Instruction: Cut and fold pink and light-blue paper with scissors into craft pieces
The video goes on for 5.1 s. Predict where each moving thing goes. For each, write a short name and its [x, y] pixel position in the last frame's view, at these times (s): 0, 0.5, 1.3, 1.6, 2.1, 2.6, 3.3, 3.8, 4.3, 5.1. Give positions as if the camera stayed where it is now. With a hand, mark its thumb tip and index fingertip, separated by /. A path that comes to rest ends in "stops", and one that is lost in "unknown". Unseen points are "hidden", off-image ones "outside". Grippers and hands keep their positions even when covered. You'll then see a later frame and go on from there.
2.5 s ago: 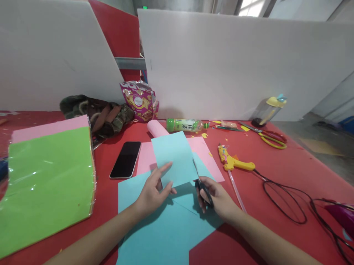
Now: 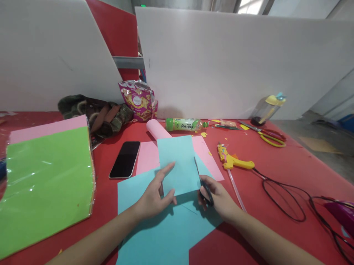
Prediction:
left hand: [175, 189]/[173, 165] [175, 189]/[173, 165] [176, 193]/[177, 168] [176, 193]/[177, 168] [175, 193]/[177, 168] [175, 194]/[178, 167] [175, 195]/[178, 168] [186, 201]/[183, 181] [181, 185]/[178, 208] [181, 186]/[175, 214]

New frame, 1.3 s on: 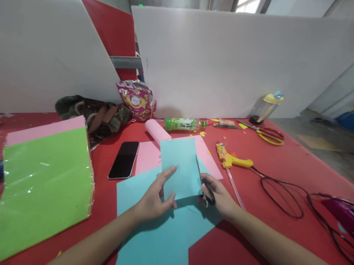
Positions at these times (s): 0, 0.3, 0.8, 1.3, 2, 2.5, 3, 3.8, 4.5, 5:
small light-blue paper piece: [181, 169] [181, 169] [181, 169] [181, 169] [181, 169] [183, 168] [180, 170] [180, 170] [177, 161] [174, 159]
left hand: [175, 193]/[176, 167] [175, 192]/[176, 167] [174, 193]/[176, 167] [174, 193]/[176, 166] [174, 194]/[176, 168] [184, 200]/[182, 180] [180, 184]/[177, 207] [180, 186]/[174, 213] [163, 170]/[157, 184] [156, 162]/[155, 169]
right hand: [197, 182]/[195, 179] [198, 183]/[196, 179] [198, 183]/[196, 178] [199, 182]/[195, 178] [197, 184]/[197, 180] [198, 183]/[196, 180] [199, 186]/[192, 182] [199, 186]/[193, 181] [195, 187]/[193, 183] [191, 192]/[192, 186]

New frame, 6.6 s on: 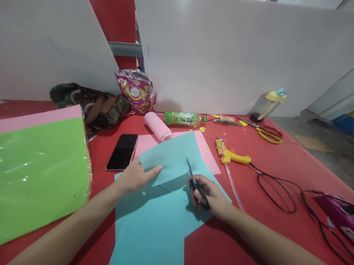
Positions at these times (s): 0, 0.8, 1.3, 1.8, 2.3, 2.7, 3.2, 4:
black-handled scissors: [195, 183] [195, 183] [195, 184] [191, 186] [191, 187] [191, 187] [191, 186] [189, 190]
small light-blue paper piece: [171, 158] [170, 158] [174, 157] [174, 163] [174, 165] [174, 165] [174, 160] [173, 152]
left hand: [163, 165]/[165, 159] [153, 152]/[166, 153] [182, 175]/[189, 182] [177, 174]/[185, 190] [176, 176]/[185, 191] [177, 176]/[185, 190] [174, 173]/[178, 189] [165, 163]/[162, 173]
right hand: [192, 189]/[188, 184] [190, 187]/[189, 183] [189, 188]/[187, 184] [190, 189]/[183, 187] [187, 189]/[183, 185] [187, 190]/[184, 186] [187, 191]/[184, 188] [182, 197]/[182, 190]

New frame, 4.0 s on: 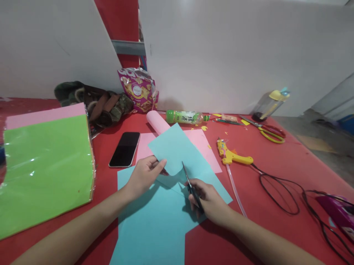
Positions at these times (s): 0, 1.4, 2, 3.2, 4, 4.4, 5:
small light-blue paper piece: [175, 150] [175, 159] [175, 160] [176, 163] [177, 170] stops
left hand: [167, 161]/[163, 170] [175, 175]/[175, 180] [174, 174]/[172, 176] [176, 175]/[174, 180] [181, 182]/[180, 186] [181, 183]/[181, 186] [174, 168]/[169, 177]
right hand: [184, 194]/[183, 187] [188, 202]/[178, 192] [186, 203]/[180, 194] [189, 203]/[182, 196] [189, 200]/[182, 196] [187, 202]/[182, 195] [184, 199]/[183, 194]

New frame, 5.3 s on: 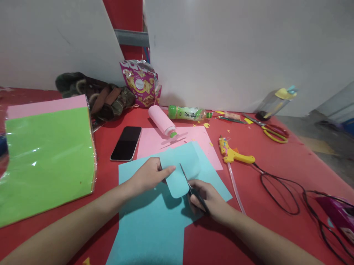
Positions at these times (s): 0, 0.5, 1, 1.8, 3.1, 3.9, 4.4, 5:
small light-blue paper piece: [178, 169] [177, 170] [178, 178] [178, 181] [178, 180] [180, 192] stops
left hand: [178, 167]/[171, 177] [173, 166]/[157, 176] [180, 174]/[174, 185] [180, 176]/[177, 183] [179, 176]/[175, 184] [182, 183]/[180, 190] stops
right hand: [190, 196]/[184, 193] [201, 193]/[187, 200] [195, 198]/[181, 193] [191, 200]/[179, 193] [184, 202]/[184, 195] [191, 200]/[183, 192] [194, 198]/[183, 193] [185, 199]/[185, 193]

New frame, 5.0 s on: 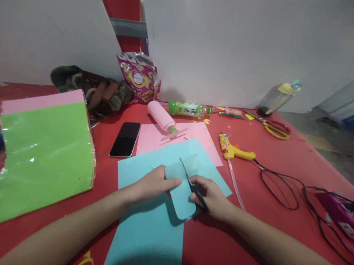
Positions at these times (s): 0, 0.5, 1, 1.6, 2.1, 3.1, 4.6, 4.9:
black-handled scissors: [193, 187] [211, 167] [214, 166] [220, 162] [218, 164] [203, 173] [221, 161] [223, 161]
small light-blue paper piece: [180, 188] [173, 164] [191, 164] [199, 158] [193, 161] [186, 171] [185, 157] [193, 161]
left hand: [184, 182]/[182, 186] [176, 163]/[172, 165] [180, 173]/[180, 159] [188, 171]/[186, 161] [184, 168]/[186, 157] [183, 168]/[184, 168] [173, 152]/[161, 155] [179, 158]/[174, 161]
right hand: [186, 195]/[185, 189] [203, 174]/[202, 161] [200, 171]/[208, 160] [206, 165]/[215, 155] [201, 169]/[211, 159] [197, 173]/[197, 164] [206, 161]/[216, 154] [206, 161]/[216, 155]

